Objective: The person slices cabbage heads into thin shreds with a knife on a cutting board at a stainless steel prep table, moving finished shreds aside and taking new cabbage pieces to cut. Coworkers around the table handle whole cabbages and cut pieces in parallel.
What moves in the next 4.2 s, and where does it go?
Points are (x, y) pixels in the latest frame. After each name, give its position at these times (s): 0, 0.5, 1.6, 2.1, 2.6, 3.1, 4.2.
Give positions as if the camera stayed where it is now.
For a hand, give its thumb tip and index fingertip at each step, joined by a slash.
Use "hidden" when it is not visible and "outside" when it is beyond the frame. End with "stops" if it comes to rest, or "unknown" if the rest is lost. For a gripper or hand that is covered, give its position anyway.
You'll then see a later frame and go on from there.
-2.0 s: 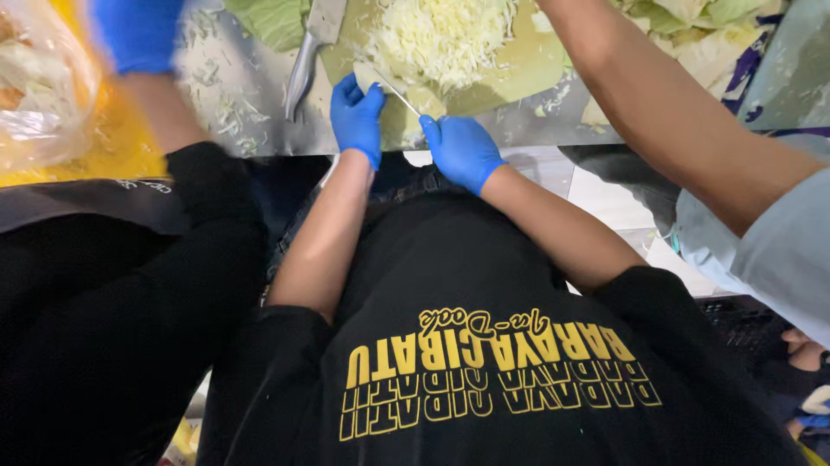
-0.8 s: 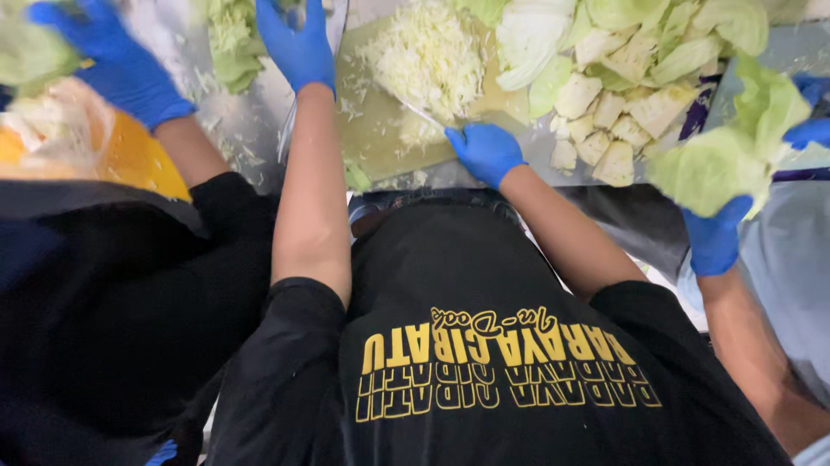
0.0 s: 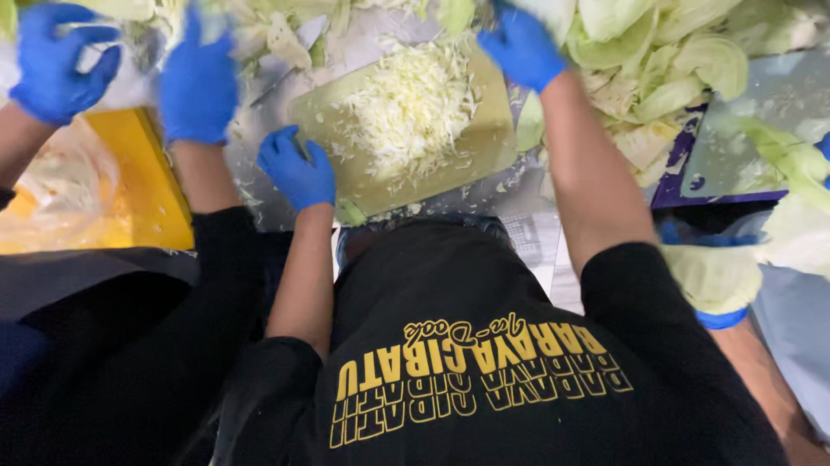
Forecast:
red-handled knife: (489, 16) (466, 26) (452, 186) (432, 160) (434, 156) (416, 158) (453, 175)
large cut cabbage head: hidden hidden hidden hidden hidden (322, 12) (428, 38)
pale green cutting board: (405, 129) (427, 125) (450, 135) stops
left hand: (312, 142)/(295, 124) (395, 139)/(344, 94) outside outside unknown
right hand: (471, 28)/(484, 17) (456, 41)/(474, 45) (455, 197)/(465, 190) (452, 186)/(465, 184) (457, 183)/(469, 176) (452, 169)/(456, 152) (460, 107)/(482, 24)

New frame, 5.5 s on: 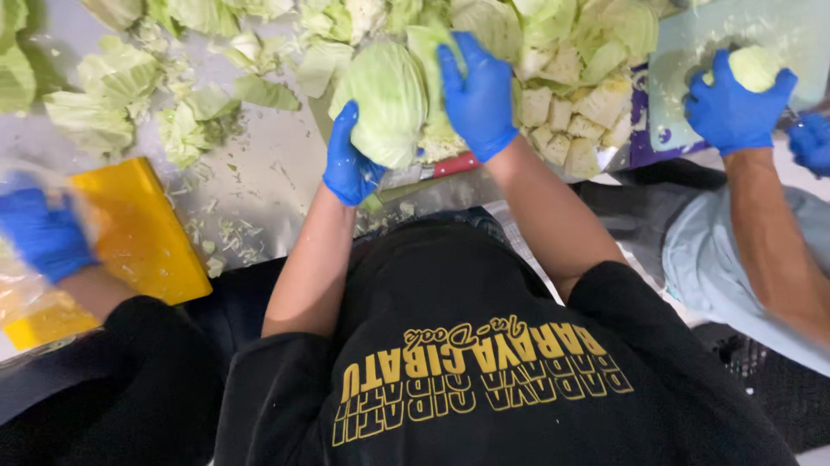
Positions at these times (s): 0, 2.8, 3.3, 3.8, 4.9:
red-handled knife: (425, 171) (425, 171) (425, 171) (425, 171) (446, 163)
large cut cabbage head: (384, 101) (399, 123) (407, 144) (358, 113) (377, 141)
outer cabbage leaves: (433, 58) (395, 24) (486, 3) hidden hidden
left hand: (352, 103)/(385, 86) (370, 145)/(378, 101) (370, 149)/(391, 111) (348, 141)/(335, 116) (387, 173)/(340, 113)
right hand: (445, 55)/(451, 40) outside outside (423, 104)/(422, 86) (474, 192)/(478, 185)

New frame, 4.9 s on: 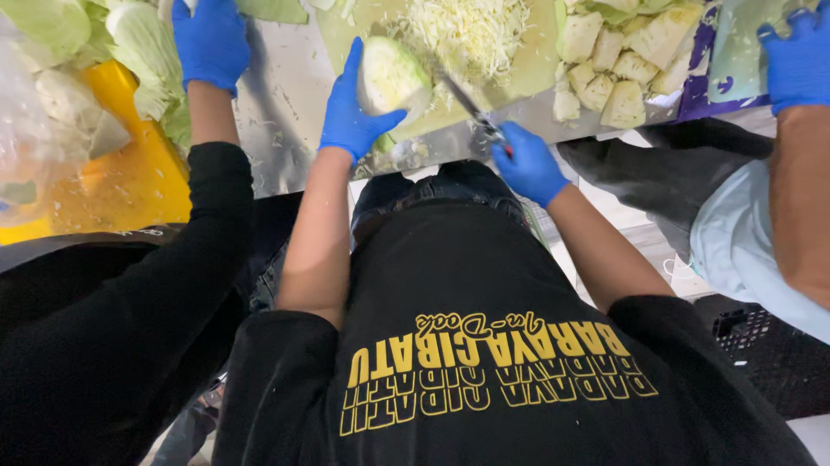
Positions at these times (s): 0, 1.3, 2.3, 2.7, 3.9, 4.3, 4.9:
red-handled knife: (469, 106) (438, 82) (432, 79) (430, 85) (437, 74) (438, 72) (438, 89)
left hand: (401, 117)/(352, 40) (406, 76)/(344, 71) (414, 83)/(348, 75) (410, 78)/(344, 78) (418, 88)/(352, 76) (415, 94)/(358, 74) (417, 104)/(349, 64)
right hand: (496, 146)/(501, 138) (437, 138)/(445, 128) (441, 142)/(449, 125) (439, 138)/(444, 127) (438, 136)/(449, 126) (438, 129)/(448, 118) (442, 134)/(452, 125)

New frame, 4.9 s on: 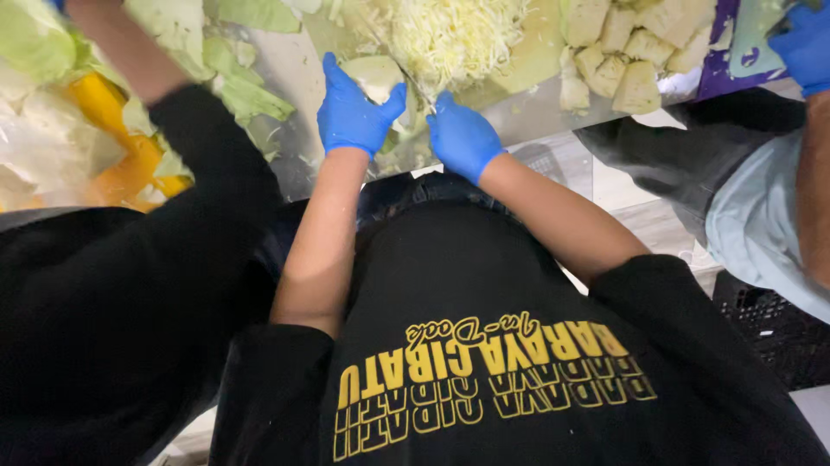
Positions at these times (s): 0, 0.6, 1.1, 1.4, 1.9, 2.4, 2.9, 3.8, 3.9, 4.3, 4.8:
red-handled knife: (414, 80) (417, 80) (406, 80) (401, 94) (387, 74) (389, 80) (385, 77) (387, 78) (380, 80) (392, 86) (382, 88)
large cut cabbage head: (375, 79) (382, 87) (372, 86) (368, 89) (361, 84) (367, 91) (365, 92) (369, 98) (367, 99) (375, 99) (369, 104)
left hand: (402, 91)/(328, 53) (405, 109)/(340, 54) (395, 109)/(338, 49) (394, 111)/(336, 54) (376, 110)/(319, 56) (389, 103)/(328, 59) (386, 110)/(328, 57) (385, 115)/(330, 60) (388, 114)/(331, 60) (398, 124)/(332, 75) (399, 119)/(327, 80)
right hand: (432, 121)/(444, 111) (432, 123)/(443, 114) (423, 119)/(435, 105) (420, 117)/(432, 108) (415, 120)/(424, 111) (417, 114)/(424, 107) (414, 114)/(420, 104) (419, 119)/(428, 102) (420, 116)/(427, 102) (422, 123)/(430, 111) (420, 129)/(429, 118)

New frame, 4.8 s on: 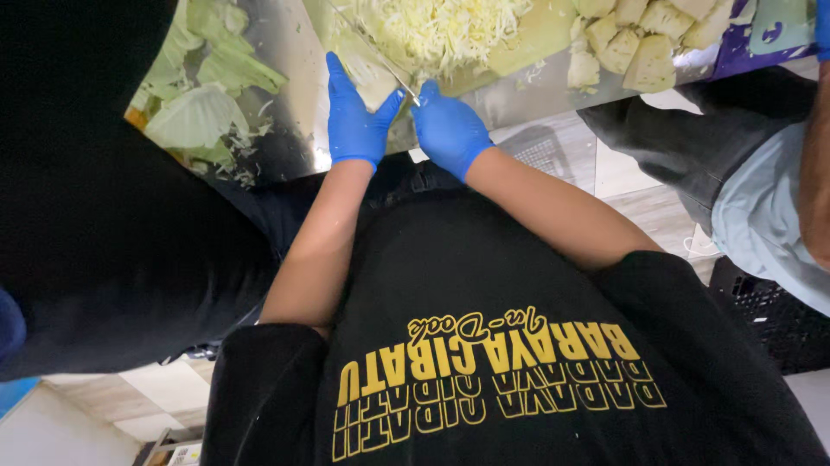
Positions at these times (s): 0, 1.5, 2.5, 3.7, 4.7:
red-handled knife: (386, 65) (395, 62) (394, 35) (455, 77) outside
large cut cabbage head: (372, 82) (353, 66) (358, 62) (351, 72) (340, 39)
left hand: (403, 98)/(328, 54) (384, 74)/(317, 67) (365, 75)/(320, 64) (362, 89)/(306, 56) (274, 59)/(338, 6)
right hand: (425, 110)/(434, 98) (424, 106)/(432, 96) (414, 73)/(428, 68) (497, 112)/(502, 111) outside

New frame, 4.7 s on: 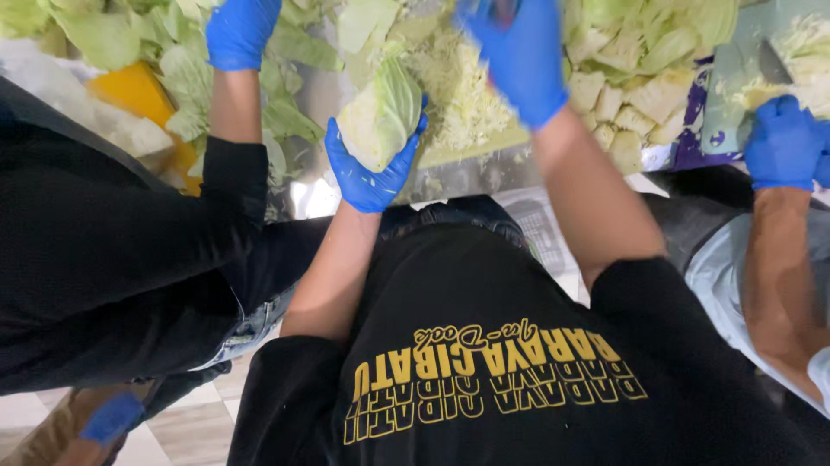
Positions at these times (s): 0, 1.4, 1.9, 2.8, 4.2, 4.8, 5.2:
red-handled knife: (499, 13) (423, 117) (421, 128) (416, 131) (425, 155) (433, 135) (418, 121)
large cut cabbage head: (381, 114) (391, 114) (388, 112) (385, 130) (370, 129) (397, 135) (394, 134)
left hand: (329, 122)/(383, 91) (411, 125)/(364, 94) (409, 129)/(366, 93) (412, 148)/(356, 118) (384, 142)/(339, 135) (403, 134)/(376, 110) (400, 129)/(380, 107)
right hand: (458, 19)/outside (448, 168)/(452, 155) (442, 174)/(445, 166) (443, 186)/(445, 171) (448, 181)/(453, 173) (451, 169)/(456, 159) (453, 167)/(457, 149)

